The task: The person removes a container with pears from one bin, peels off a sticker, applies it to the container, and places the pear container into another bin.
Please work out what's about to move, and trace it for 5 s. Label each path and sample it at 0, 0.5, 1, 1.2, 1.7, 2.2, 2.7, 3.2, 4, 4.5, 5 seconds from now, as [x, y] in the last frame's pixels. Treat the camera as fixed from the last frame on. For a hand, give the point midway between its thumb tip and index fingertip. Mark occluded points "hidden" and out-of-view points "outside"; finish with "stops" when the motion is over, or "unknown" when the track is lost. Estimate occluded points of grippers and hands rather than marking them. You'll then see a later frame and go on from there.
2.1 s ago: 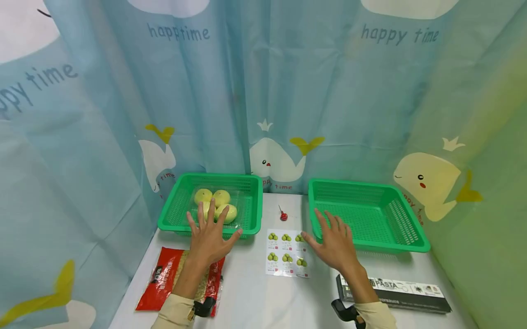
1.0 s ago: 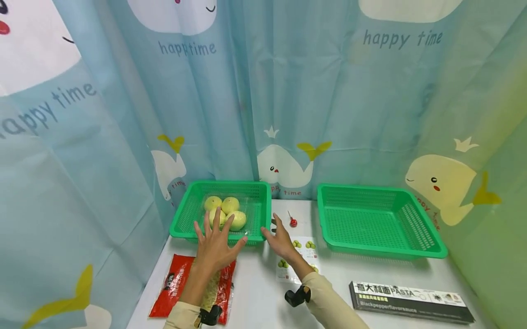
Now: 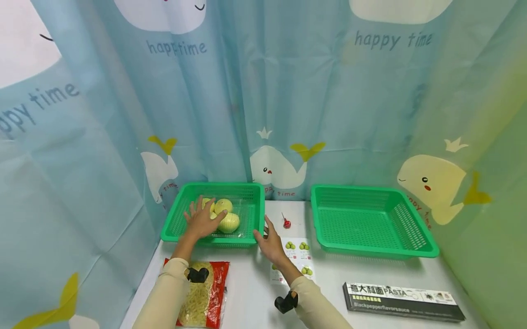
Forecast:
clear plastic container of pears: [221, 216] [221, 216] [219, 216] [220, 216] [225, 215] [226, 213] [224, 215] [214, 218] [238, 280] [267, 303] [276, 303]
left hand: [229, 205] [212, 200] [209, 205] [206, 207] [212, 207] [211, 202] [209, 200] [192, 211] [213, 265] [245, 285] [256, 282]

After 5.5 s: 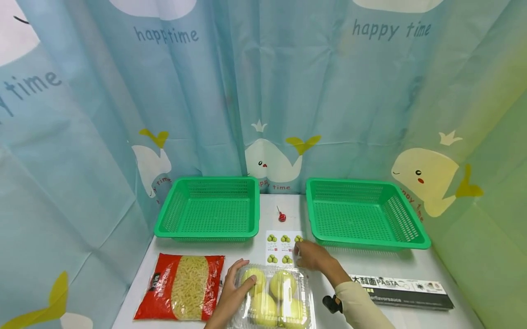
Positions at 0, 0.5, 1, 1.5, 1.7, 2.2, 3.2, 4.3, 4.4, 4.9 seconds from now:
pear label sticker: [300, 261] [300, 260] [291, 245] [277, 291] [277, 291] [277, 291] [278, 291] [278, 290] stops
right hand: [308, 260] [308, 258] [297, 243] [285, 279] [283, 280] [284, 271] [283, 272] [313, 279] stops

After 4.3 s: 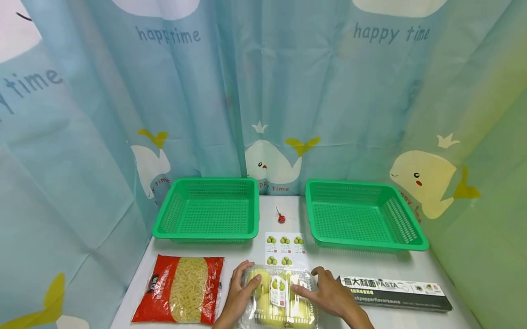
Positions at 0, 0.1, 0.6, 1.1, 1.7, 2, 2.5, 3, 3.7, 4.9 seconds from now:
clear plastic container of pears: [278, 298] [279, 297] [277, 296] [276, 296] [282, 292] [300, 283] [332, 255] [356, 218] [356, 199] [348, 215]
pear label sticker: [278, 292] [278, 292] [275, 290] [273, 288] [274, 290] [292, 281] [325, 250] [351, 209] [341, 191] [348, 204]
left hand: [267, 268] [267, 268] [264, 267] [261, 267] [258, 258] [267, 252] [291, 241] [315, 234] [323, 225] [323, 224]
right hand: [313, 281] [315, 279] [315, 281] [313, 274] [314, 265] [330, 253] [369, 228] [402, 201] [390, 176] [387, 196]

